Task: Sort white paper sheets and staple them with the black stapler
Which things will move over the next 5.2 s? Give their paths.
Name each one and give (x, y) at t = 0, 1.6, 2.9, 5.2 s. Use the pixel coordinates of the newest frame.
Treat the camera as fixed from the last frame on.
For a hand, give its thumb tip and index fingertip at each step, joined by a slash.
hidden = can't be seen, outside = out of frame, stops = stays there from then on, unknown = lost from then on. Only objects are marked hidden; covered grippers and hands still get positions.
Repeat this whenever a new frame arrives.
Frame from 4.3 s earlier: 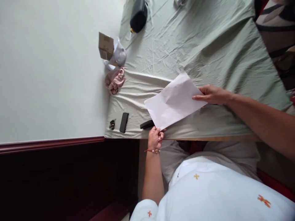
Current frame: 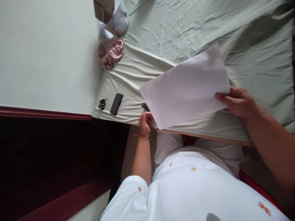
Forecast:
stack of white paper sheets: (188, 91) (189, 96) (191, 95) (201, 93)
left hand: (142, 112)/(151, 117) (156, 113)/(156, 119) (159, 116)/(159, 118) (171, 117)/(166, 113)
right hand: (214, 96)/(215, 95) (213, 95)/(216, 94) (212, 94)/(215, 92) (216, 107)/(218, 96)

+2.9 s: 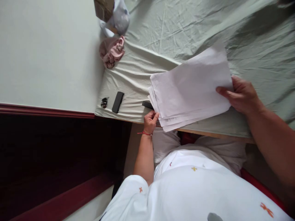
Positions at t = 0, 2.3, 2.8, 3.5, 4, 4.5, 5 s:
stack of white paper sheets: (192, 91) (202, 89) (198, 89) (193, 91) (191, 88) (197, 81) (199, 96)
left hand: (159, 112)/(159, 115) (171, 114)/(167, 110) (167, 111)/(164, 109) (170, 110)/(167, 108) (172, 114)/(169, 114) (169, 113)/(166, 114) (168, 116)/(165, 117)
right hand: (213, 90)/(217, 88) (217, 103)/(219, 92) (215, 100)/(216, 93) (215, 102)/(215, 96) (222, 93)/(218, 97) (222, 93)/(221, 91) (229, 82)/(231, 73)

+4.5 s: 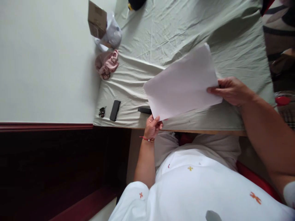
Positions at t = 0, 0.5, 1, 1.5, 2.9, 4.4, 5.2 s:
stack of white paper sheets: (183, 85) (186, 97) (198, 117) (199, 118) (193, 115) (196, 120) (192, 116)
black stapler: (145, 110) (145, 110) (145, 110) (145, 110) (145, 110) (145, 110) (139, 108)
left hand: (161, 115)/(160, 117) (161, 118)/(159, 119) (164, 124)/(164, 126) (161, 118)/(160, 120) (166, 113)/(163, 121) (155, 113)/(151, 118) (146, 111)/(142, 108)
right hand: (205, 92)/(205, 90) (209, 83)/(211, 74) (199, 93)/(196, 88) (201, 97)/(199, 99) (198, 96)/(200, 101) (192, 99)/(192, 100) (186, 94)/(186, 96)

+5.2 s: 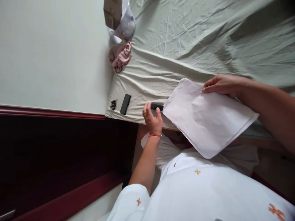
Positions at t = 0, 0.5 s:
left hand: (157, 108)/(153, 104) (159, 109)/(161, 104)

